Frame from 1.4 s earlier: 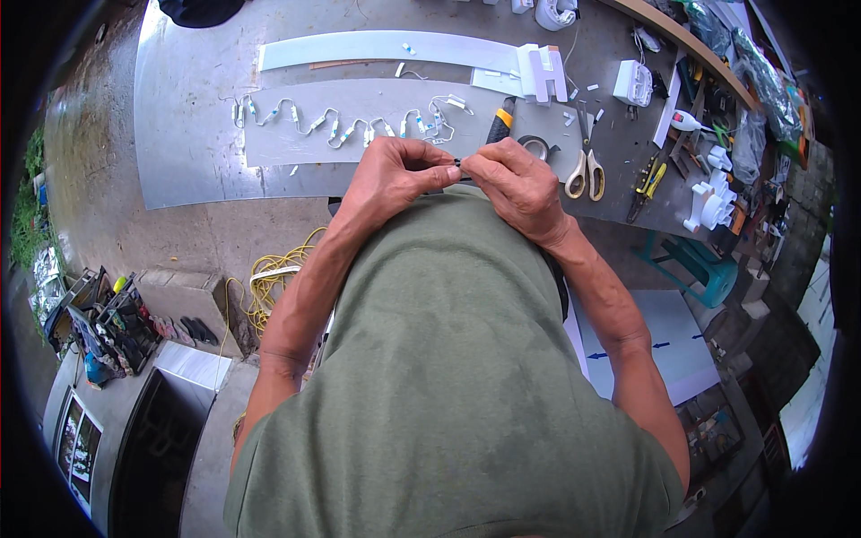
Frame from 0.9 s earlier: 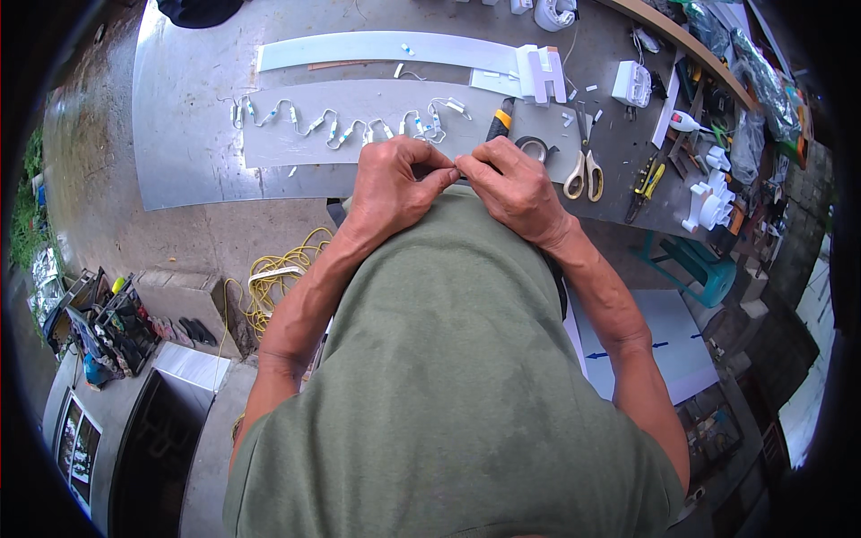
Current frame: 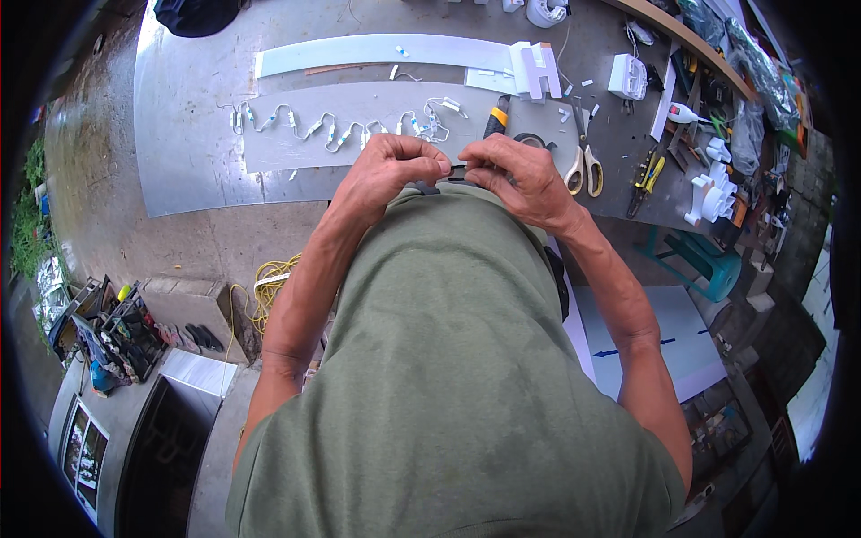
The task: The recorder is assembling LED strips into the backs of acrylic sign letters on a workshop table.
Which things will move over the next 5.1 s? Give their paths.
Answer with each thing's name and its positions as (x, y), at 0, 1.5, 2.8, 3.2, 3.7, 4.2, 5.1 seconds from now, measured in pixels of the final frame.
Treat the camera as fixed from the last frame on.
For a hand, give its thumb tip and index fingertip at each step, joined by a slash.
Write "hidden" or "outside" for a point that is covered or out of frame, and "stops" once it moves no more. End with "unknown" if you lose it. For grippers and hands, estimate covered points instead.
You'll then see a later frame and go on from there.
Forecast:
white LED module string: (361, 129) (364, 128) (405, 125) (407, 121) (381, 124) (347, 126) (343, 130)
white acrylic letter H: (541, 70) (541, 70) (541, 70) (541, 70) (541, 70) (543, 68) (457, 93)
left hand: (443, 170)/(446, 169) (455, 182)/(456, 164) (394, 140)/(406, 105) (376, 133)/(386, 116) (303, 124)/(311, 107) (420, 152)/(419, 131) (453, 140)/(441, 145)
right hand: (471, 179)/(466, 158) (471, 179)/(469, 172) (541, 146)/(533, 138) (568, 144)/(562, 134) (535, 119)/(547, 103) (529, 94)/(553, 80) (485, 135)/(485, 134)

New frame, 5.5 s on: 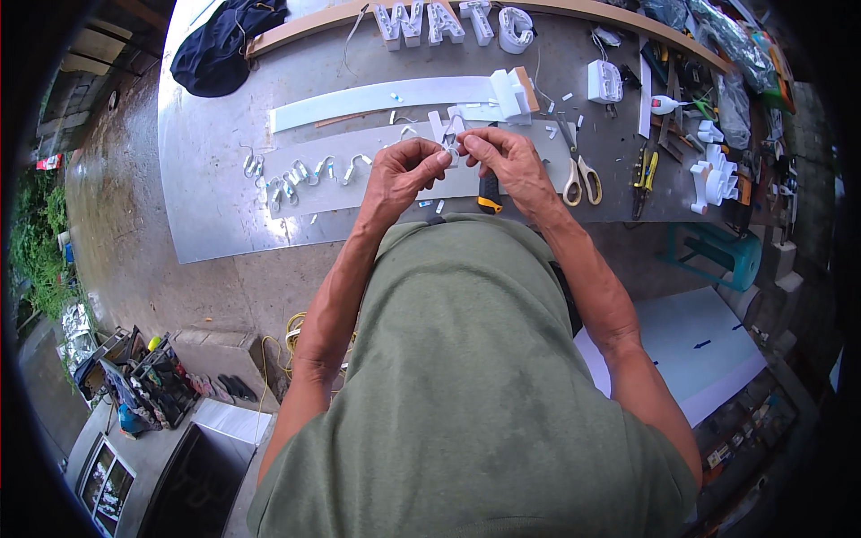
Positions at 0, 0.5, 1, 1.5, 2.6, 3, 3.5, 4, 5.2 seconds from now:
white LED module string: (350, 171) (331, 167) (340, 168) (341, 170) (343, 173) (343, 172) (346, 174) (347, 174) (363, 180)
left hand: (445, 154)/(445, 161) (423, 122)/(431, 129) (434, 108)/(436, 107) (435, 116)/(431, 104) (435, 136)/(443, 122) stops
right hand: (471, 142)/(460, 143) (457, 148)/(451, 154) (462, 174)/(449, 160) (448, 162)/(449, 146) (447, 151)/(451, 145) (452, 155)/(456, 148) (461, 137)/(463, 128) (449, 128)/(455, 119) (462, 136)/(469, 133)

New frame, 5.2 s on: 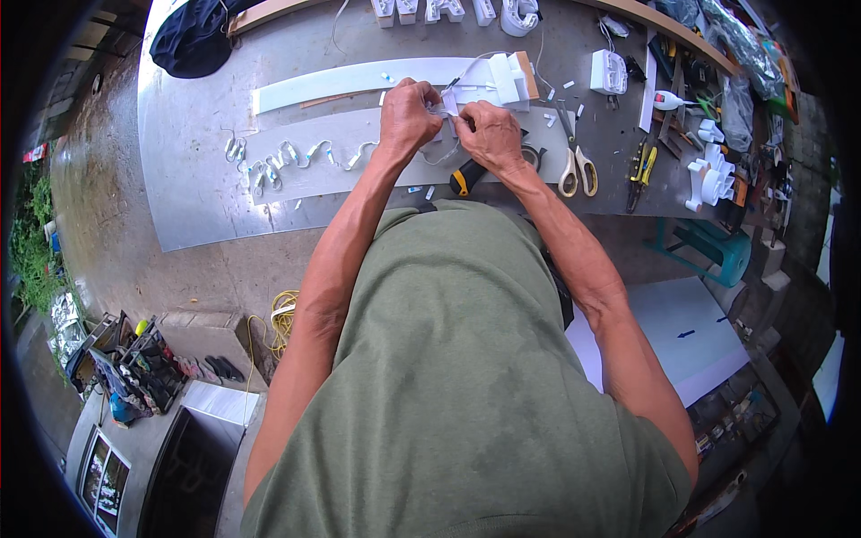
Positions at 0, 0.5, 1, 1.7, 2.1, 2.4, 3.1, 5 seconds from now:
right hand: (456, 120)/(463, 117) (456, 126)/(464, 125) (462, 104)/(469, 104) (460, 104)/(469, 99) (461, 97)/(467, 96) (459, 101)/(464, 99) (461, 96)/(464, 92) (446, 121)/(451, 112)

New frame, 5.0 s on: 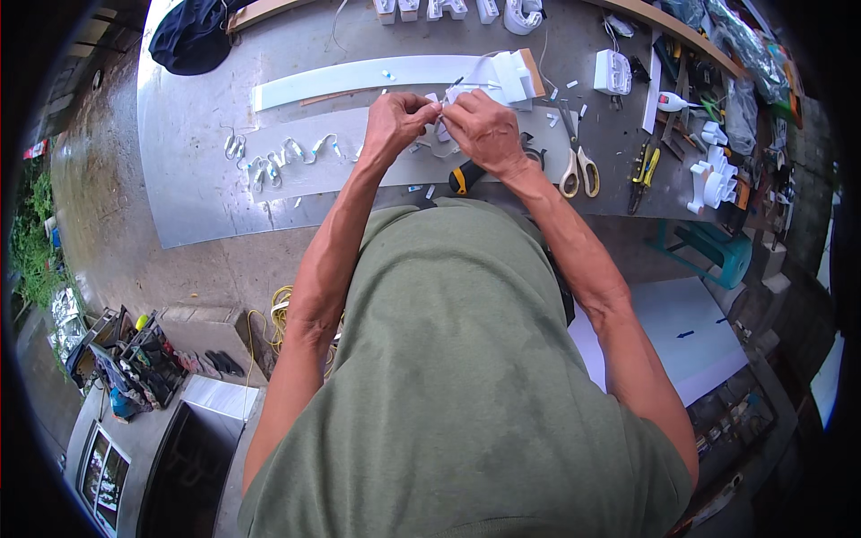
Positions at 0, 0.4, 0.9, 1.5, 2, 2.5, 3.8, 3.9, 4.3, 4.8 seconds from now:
white LED module string: (338, 151) (336, 149) (337, 150) (337, 150) (337, 150) (337, 150) (360, 154) (352, 153) (345, 151) (340, 152)
left hand: (435, 106)/(432, 107) (424, 105)/(426, 98) (432, 109)/(422, 84) (453, 124)/(444, 112) (442, 122)/(435, 123) (436, 119)/(430, 123) (454, 112)/(457, 106) (463, 118)/(464, 113) (446, 121)/(446, 123) (441, 129)/(435, 99)
right hand: (447, 118)/(452, 109) (478, 122)/(477, 114) (448, 104)/(443, 97) (453, 102)/(446, 102) (447, 104)/(443, 108) (447, 102)/(446, 107) (457, 118)/(464, 107) (469, 121)/(473, 112) (458, 128)/(456, 121) (501, 112)/(497, 116)

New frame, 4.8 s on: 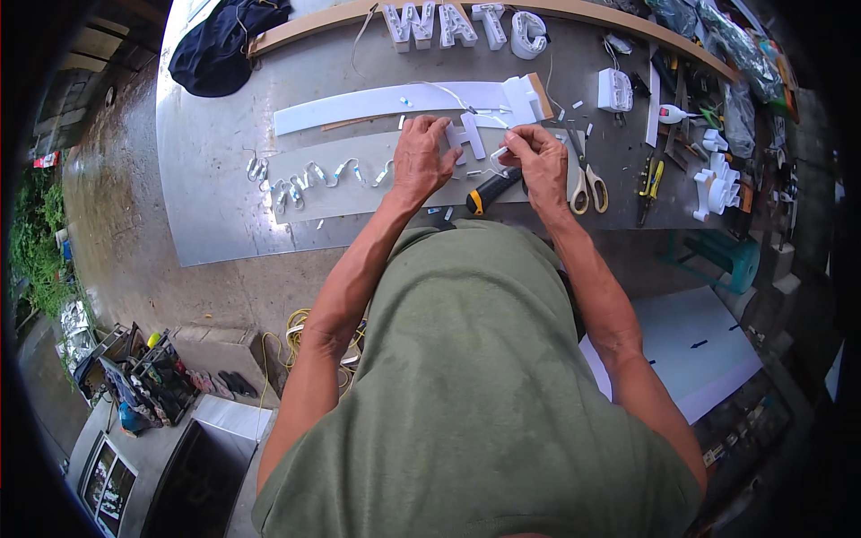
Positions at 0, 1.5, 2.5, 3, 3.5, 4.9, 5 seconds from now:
left hand: (455, 152)/(449, 124) (443, 145)/(439, 148) stops
right hand: (511, 134)/(507, 138) (460, 167)/(464, 162) stops

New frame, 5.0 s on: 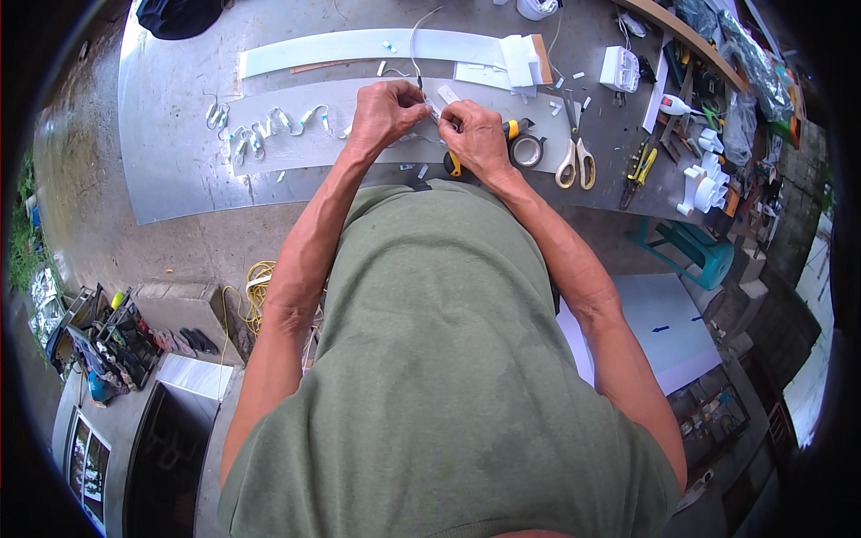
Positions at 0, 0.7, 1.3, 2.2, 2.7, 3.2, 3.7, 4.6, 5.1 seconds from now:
white LED module string: (327, 122) (327, 123) (328, 122) (347, 128) stops
left hand: (429, 110)/(419, 99) (429, 109)/(419, 99) (424, 100)/(414, 93) (437, 149)/(433, 149) (444, 148)/(439, 150) (445, 137)/(437, 141) (439, 131)/(429, 132) (441, 135)/(434, 135) (442, 132)/(440, 134)
right hand: (442, 123)/(446, 120) (442, 116)/(447, 123) (452, 156)/(460, 150) (450, 151)/(446, 152) (439, 129)/(441, 139) (444, 121)/(443, 128) (447, 120)/(441, 121) stops

